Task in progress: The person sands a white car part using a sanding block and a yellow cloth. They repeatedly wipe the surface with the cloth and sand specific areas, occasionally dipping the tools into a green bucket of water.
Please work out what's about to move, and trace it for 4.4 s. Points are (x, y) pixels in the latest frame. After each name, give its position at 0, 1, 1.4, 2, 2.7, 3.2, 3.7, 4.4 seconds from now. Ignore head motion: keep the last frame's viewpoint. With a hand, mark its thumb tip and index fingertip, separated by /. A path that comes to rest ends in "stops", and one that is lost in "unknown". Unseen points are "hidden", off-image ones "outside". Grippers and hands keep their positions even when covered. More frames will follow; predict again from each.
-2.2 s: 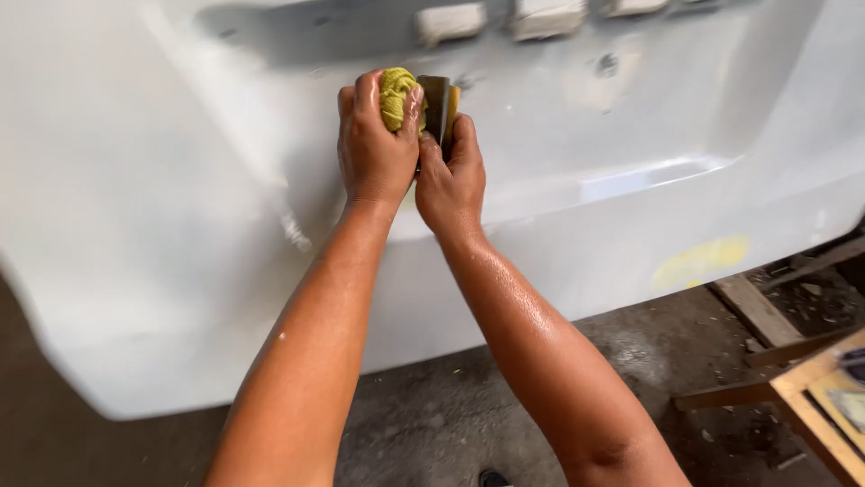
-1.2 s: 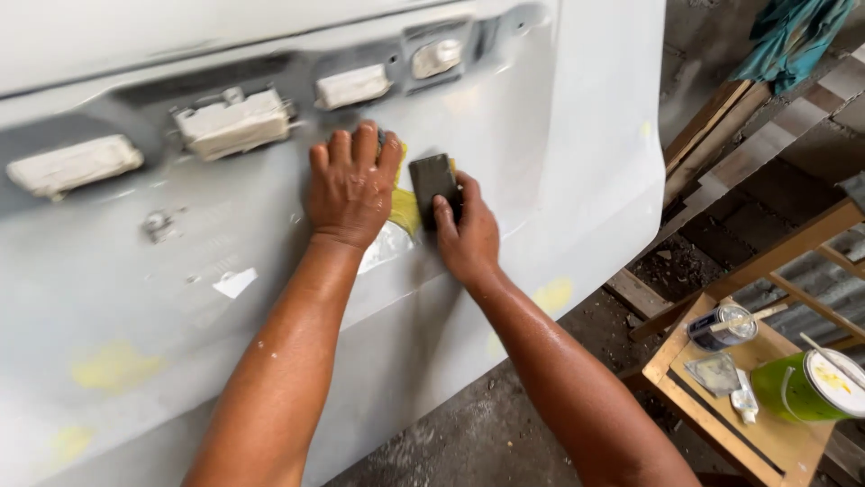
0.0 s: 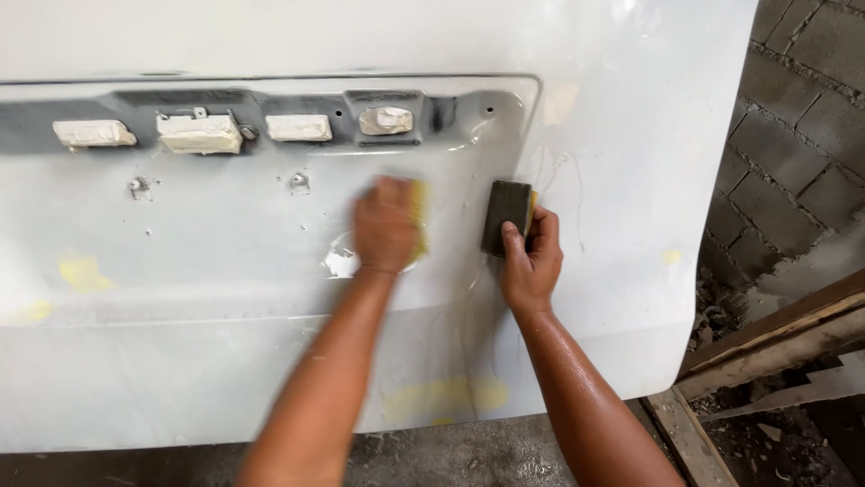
yellow cloth: (415, 216) (181, 283) (179, 286) (232, 277) (246, 269) (235, 269) (226, 261) (233, 257)
dark sanding block: (508, 216) (372, 205) (373, 187) (293, 204) (359, 173) (370, 188) (409, 199) (362, 283)
left hand: (400, 209)/(404, 183) (176, 261)/(154, 262) (174, 263)/(153, 261) (238, 283)/(216, 244) (250, 274)/(230, 241) (232, 253)/(208, 239) (226, 244)/(202, 233) (233, 248)/(209, 229)
right hand: (511, 224)/(522, 210) (381, 229)/(374, 214) (393, 220)/(378, 194) (304, 229)/(294, 205) (370, 203)/(354, 177) (367, 214)/(359, 192) (393, 232)/(389, 197) (323, 323)/(350, 282)

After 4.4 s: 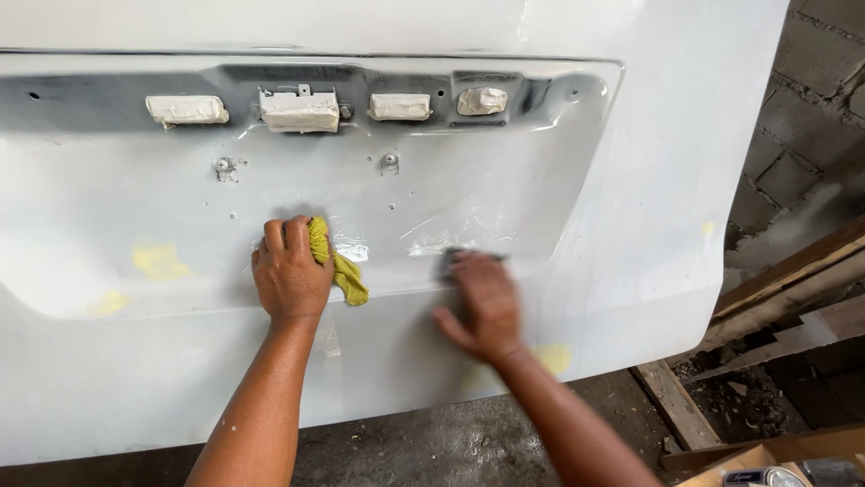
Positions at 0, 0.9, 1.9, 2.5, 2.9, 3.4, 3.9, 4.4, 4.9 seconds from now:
yellow cloth: (326, 249) (319, 248) (324, 250) (480, 233) (490, 232) (492, 232) (463, 238) (162, 278) (133, 272)
dark sanding block: (470, 265) (419, 270) (589, 150) (590, 176) (605, 150) (599, 177) (555, 209) (466, 252) (325, 288)
left hand: (322, 240)/(302, 221) (324, 232)/(305, 221) (331, 239)/(310, 226) (483, 232)/(474, 213) (492, 229)/(485, 212) (494, 230)/(486, 210) (459, 242)/(456, 217) (177, 266)/(145, 260) (150, 260)/(116, 252)
right hand: (435, 308)/(456, 265) (406, 309)/(411, 266) (563, 209)/(575, 155) (566, 238)/(578, 175) (585, 217)/(590, 151) (588, 244)/(585, 177) (528, 268)/(548, 209) (434, 296)/(448, 255) (296, 339)/(300, 298)

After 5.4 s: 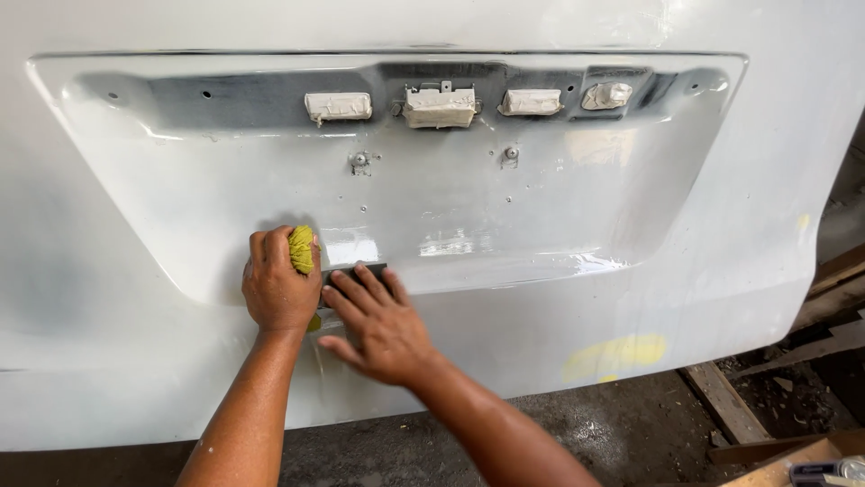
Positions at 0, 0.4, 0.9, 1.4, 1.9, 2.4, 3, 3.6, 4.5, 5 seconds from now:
dark sanding block: (351, 284) (515, 211) (455, 163) (416, 142) (394, 155) (407, 150) (402, 167) (518, 185) (354, 185) (427, 187)
right hand: (327, 339)/(336, 282) (456, 237)/(510, 195) (412, 204)/(449, 151) (368, 196)/(403, 135) (365, 213)/(381, 155) (379, 200)/(406, 142) (360, 227)/(375, 171) (482, 223)/(492, 184) (337, 233)/(341, 188) (396, 228)/(397, 187)

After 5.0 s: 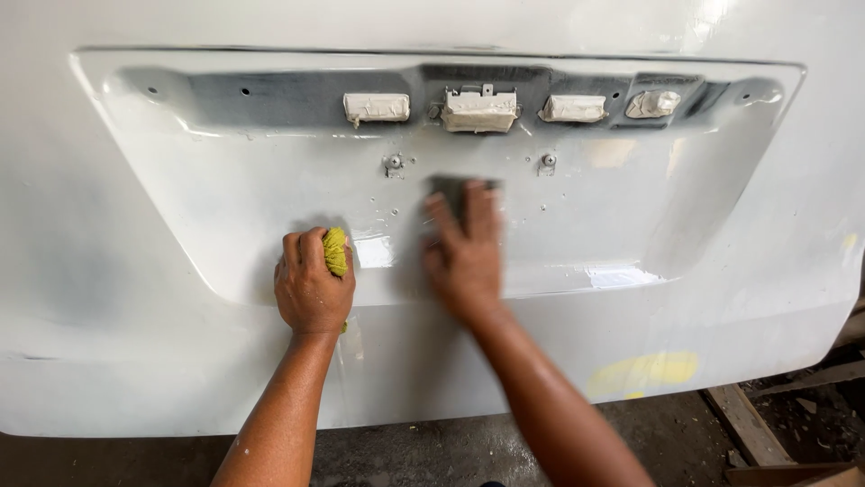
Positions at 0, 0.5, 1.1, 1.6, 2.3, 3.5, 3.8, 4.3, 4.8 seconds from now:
yellow cloth: (335, 253) (329, 249) (331, 247) (329, 250) (335, 253) (335, 254) (335, 253) (469, 228) (479, 264)
dark sanding block: (462, 199) (587, 246) (580, 255) (449, 265) (536, 196) (518, 215) (572, 206) (660, 228) (654, 221)
left hand: (345, 244)/(322, 232) (339, 239)/(317, 232) (339, 238)/(319, 229) (339, 240)/(317, 232) (344, 244)/(323, 232) (345, 243)/(323, 236) (347, 244)/(325, 238) (496, 234)/(460, 207) (483, 279)/(485, 265)
right hand: (428, 240)/(432, 198) (543, 274)/(558, 242) (528, 282)/(542, 251) (419, 314)/(431, 267) (491, 226)/(512, 189) (497, 253)/(498, 218) (527, 239)/(549, 200) (635, 256)/(641, 224) (629, 260)/(633, 223)

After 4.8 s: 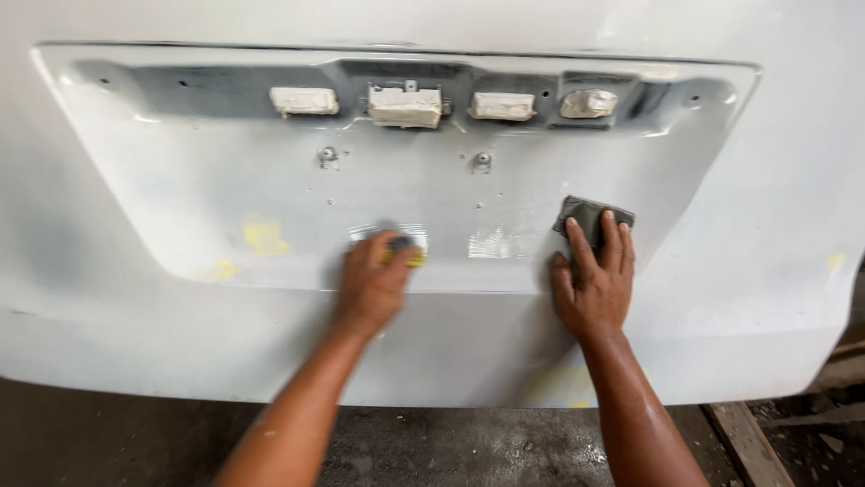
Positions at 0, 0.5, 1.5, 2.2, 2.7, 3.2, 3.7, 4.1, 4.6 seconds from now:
yellow cloth: (407, 252) (103, 231) (129, 176) (93, 185) (87, 189) (90, 187) (162, 204) (154, 201) (164, 203)
dark sanding block: (593, 222) (437, 243) (250, 227) (295, 231) (284, 237) (253, 233) (223, 230) (194, 194) (209, 198)
left hand: (410, 267)/(413, 253) (121, 249)/(102, 227) (148, 186)/(127, 165) (113, 192)/(89, 174) (111, 196)/(83, 177) (111, 199)/(84, 178) (168, 217)/(142, 185) (176, 219)/(151, 196) (176, 218)/(152, 195)
right hand: (565, 261)/(573, 223) (412, 290)/(420, 247) (223, 284)/(235, 236) (280, 297)/(281, 247) (267, 305)/(272, 256) (243, 301)/(246, 251) (207, 290)/(206, 240) (179, 262)/(180, 206) (194, 260)/(192, 211)

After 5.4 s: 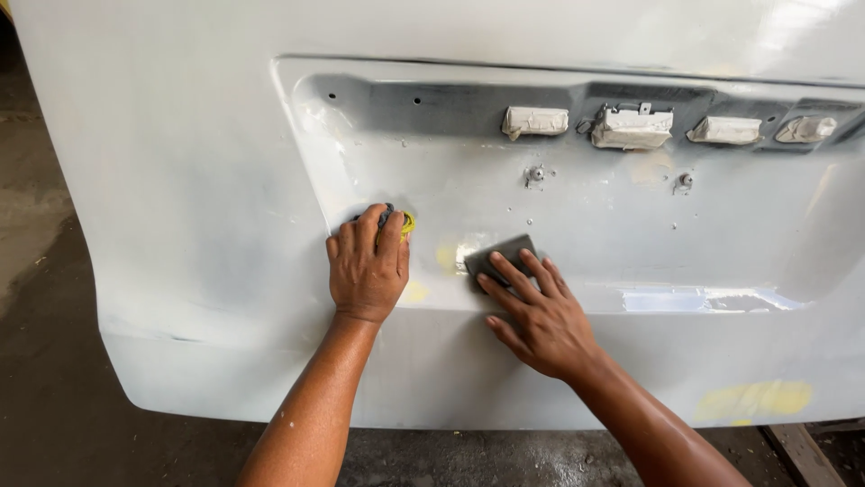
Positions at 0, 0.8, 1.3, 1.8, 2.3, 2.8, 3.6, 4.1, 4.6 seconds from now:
dark sanding block: (500, 261) (441, 230) (442, 229) (458, 241) (480, 247) (513, 243) (537, 259) (531, 266) (523, 266)
right hand: (488, 320)/(482, 276) (426, 300)/(417, 250) (419, 309)/(414, 253) (443, 314)/(434, 261) (464, 313)/(459, 256) (516, 272)/(508, 255) (544, 281)/(532, 275) (549, 292)/(527, 281) (529, 282)/(526, 278)

